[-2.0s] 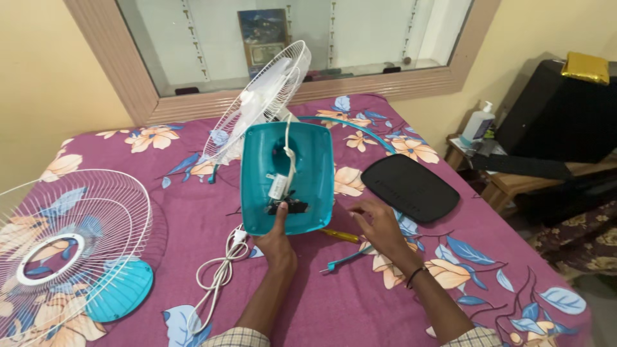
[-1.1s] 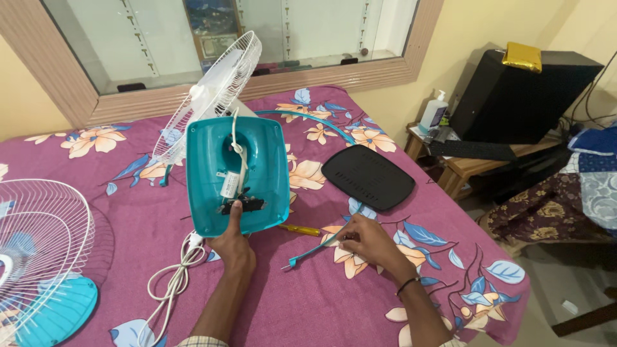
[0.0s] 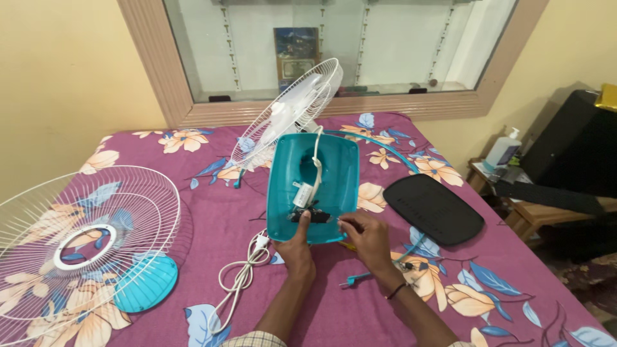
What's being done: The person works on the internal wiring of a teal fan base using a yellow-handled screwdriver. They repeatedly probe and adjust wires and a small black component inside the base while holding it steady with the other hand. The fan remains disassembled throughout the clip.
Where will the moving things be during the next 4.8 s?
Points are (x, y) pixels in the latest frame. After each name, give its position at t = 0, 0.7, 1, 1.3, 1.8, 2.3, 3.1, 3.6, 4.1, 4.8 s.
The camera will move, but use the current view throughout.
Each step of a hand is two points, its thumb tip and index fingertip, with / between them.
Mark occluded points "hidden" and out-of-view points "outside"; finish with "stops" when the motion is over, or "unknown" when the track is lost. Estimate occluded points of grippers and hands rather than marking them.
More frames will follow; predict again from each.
table fan with teal base: (313, 178) (288, 168) (301, 176) (295, 180) (250, 164) (254, 167) (235, 163) (238, 166) (221, 160) (177, 150)
small silver screw: (339, 222) (317, 215) (321, 215) (323, 218) (316, 216) (313, 215) (314, 220) (317, 220) (316, 223) (331, 233)
left hand: (307, 200)/(285, 193) (281, 187)/(262, 182) (295, 188)/(276, 184) (288, 200)/(271, 194) (238, 198)/(217, 189) (243, 196)/(224, 188) (219, 201)/(202, 190) (222, 207)/(202, 194) (196, 213)/(177, 196) (122, 224)/(130, 193)
right hand: (338, 220)/(337, 215) (307, 207)/(307, 204) (313, 206)/(315, 203) (310, 217)/(315, 216) (284, 220)/(291, 224) (279, 215)/(291, 227) (279, 233)/(279, 224) (279, 229)/(286, 228) (273, 238)/(281, 244) (334, 269)/(350, 265)

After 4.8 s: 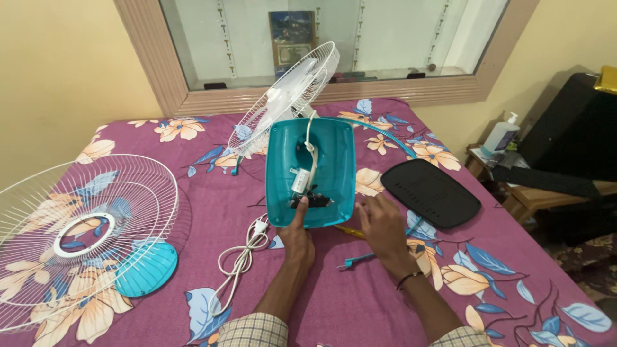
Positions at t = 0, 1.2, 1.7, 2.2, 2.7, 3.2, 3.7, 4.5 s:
table fan with teal base: (310, 164) (372, 174) (365, 177) (326, 176) (295, 173) (286, 145) (322, 147) (310, 144)
small silver screw: hidden hidden hidden (390, 242) (310, 218) (303, 192) (342, 183) (296, 181)
left hand: (306, 184)/(287, 177) (375, 199)/(347, 186) (365, 203)/(332, 189) (322, 208)/(295, 192) (285, 206)/(260, 191) (277, 186)/(256, 175) (319, 170)/(296, 164) (301, 163)/(295, 157)
right hand: (355, 203)/(360, 202) (453, 264)/(452, 259) (453, 245)/(449, 245) (394, 243)/(390, 236) (311, 219)/(312, 208) (305, 195)/(302, 187) (339, 178)/(339, 175) (296, 182)/(295, 175)

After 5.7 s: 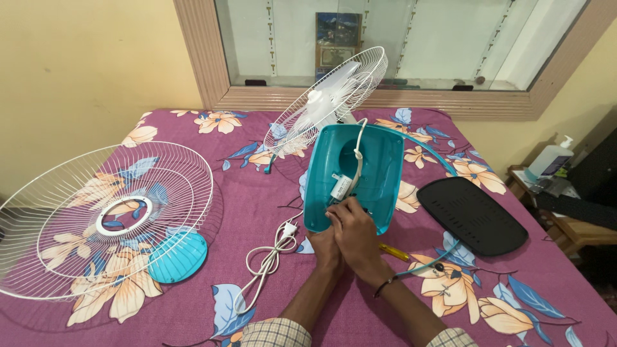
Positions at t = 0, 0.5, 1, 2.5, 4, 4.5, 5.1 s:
table fan with teal base: (354, 170) (356, 170) (358, 170) (359, 169) (362, 176) (371, 186) (353, 191)
small silver screw: (328, 211) hidden hidden hidden (321, 231) stops
left hand: (342, 194)/(337, 188) (339, 190)/(339, 190) (353, 193)/(345, 187) (349, 193)/(343, 188) (404, 213)/(361, 204) (372, 201)/(364, 189) (317, 194)/(328, 189)
right hand: (327, 213)/(327, 209) (322, 209)/(330, 210) (330, 216)/(341, 202) (334, 216)/(332, 206) (428, 217)/(423, 224) (462, 216)/(457, 219) (421, 226)/(419, 225)

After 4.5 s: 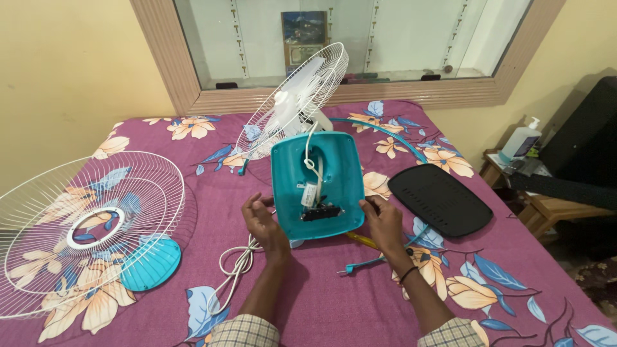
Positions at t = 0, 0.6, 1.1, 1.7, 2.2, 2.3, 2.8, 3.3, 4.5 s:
table fan with teal base: (317, 176) (301, 182) (294, 184) (294, 184) (294, 184) (294, 184) (294, 184) (286, 183) (300, 149)
yellow-handled screwdriver: (361, 239) (361, 239) (361, 239) (351, 236) (380, 210) (379, 209) (344, 219) (312, 237) (320, 208)
left hand: (250, 184)/(254, 175) (208, 182)/(223, 177) (125, 178)/(134, 173) (193, 191)/(189, 181) (260, 201)/(250, 192) (278, 203)/(262, 193) (255, 194)/(237, 182) (182, 193)/(201, 183) (204, 182)/(222, 166)
right hand: (357, 194)/(358, 198) (324, 206)/(327, 206) (311, 222)/(315, 213) (331, 248)/(329, 236) (372, 225)/(380, 216) (373, 224)/(381, 215) (324, 232)/(325, 215) (262, 257)/(264, 239) (259, 211)/(260, 195)

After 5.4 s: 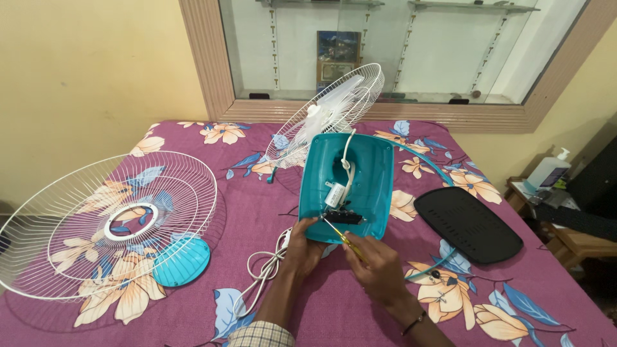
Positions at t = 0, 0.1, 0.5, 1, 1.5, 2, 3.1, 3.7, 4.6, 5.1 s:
yellow-handled screwdriver: (346, 241) (344, 239) (339, 236) (337, 236) (338, 239) (347, 237) (329, 240) (350, 238) (338, 241) (336, 241)
right hand: (345, 250)/(347, 234) (342, 249)/(344, 233) (340, 246)/(341, 233) (335, 244)/(339, 234) (344, 239)/(345, 226) (344, 244)/(345, 230) (328, 250)/(330, 237) (347, 241)/(349, 235) (342, 251)/(342, 239) (335, 253)/(336, 240)

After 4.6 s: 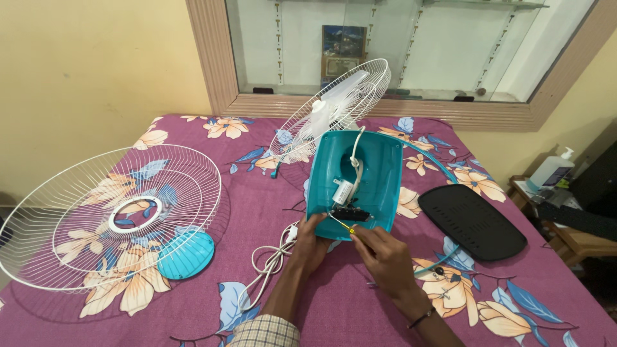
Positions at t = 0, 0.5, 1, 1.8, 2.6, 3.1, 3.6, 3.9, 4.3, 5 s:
table fan with teal base: (356, 176) (356, 175) (357, 175) (358, 174) (362, 179) (364, 186) (372, 174) stops
yellow-handled screwdriver: (351, 230) (349, 230) (351, 231) (356, 229) (358, 234) (370, 234) (373, 227) (373, 225) (366, 225) (368, 231)
small silver screw: (329, 214) (330, 213) (330, 213) (333, 212) (336, 217) (338, 222) (349, 210) (352, 207) (346, 210) (344, 209)
left hand: (327, 204)/(335, 194) (329, 202)/(336, 195) (330, 203)/(334, 195) (332, 202)/(339, 193) (336, 206)/(342, 198) (337, 215)/(344, 204) (346, 202)/(353, 195) stops
right hand: (355, 239)/(355, 228) (349, 242)/(350, 229) (350, 234)/(354, 231) (359, 237)/(360, 226) (357, 236)/(361, 232) (375, 234)/(369, 236) (375, 234)/(377, 226) (376, 235)/(377, 224) (370, 236)/(369, 225) (368, 231)/(370, 234)

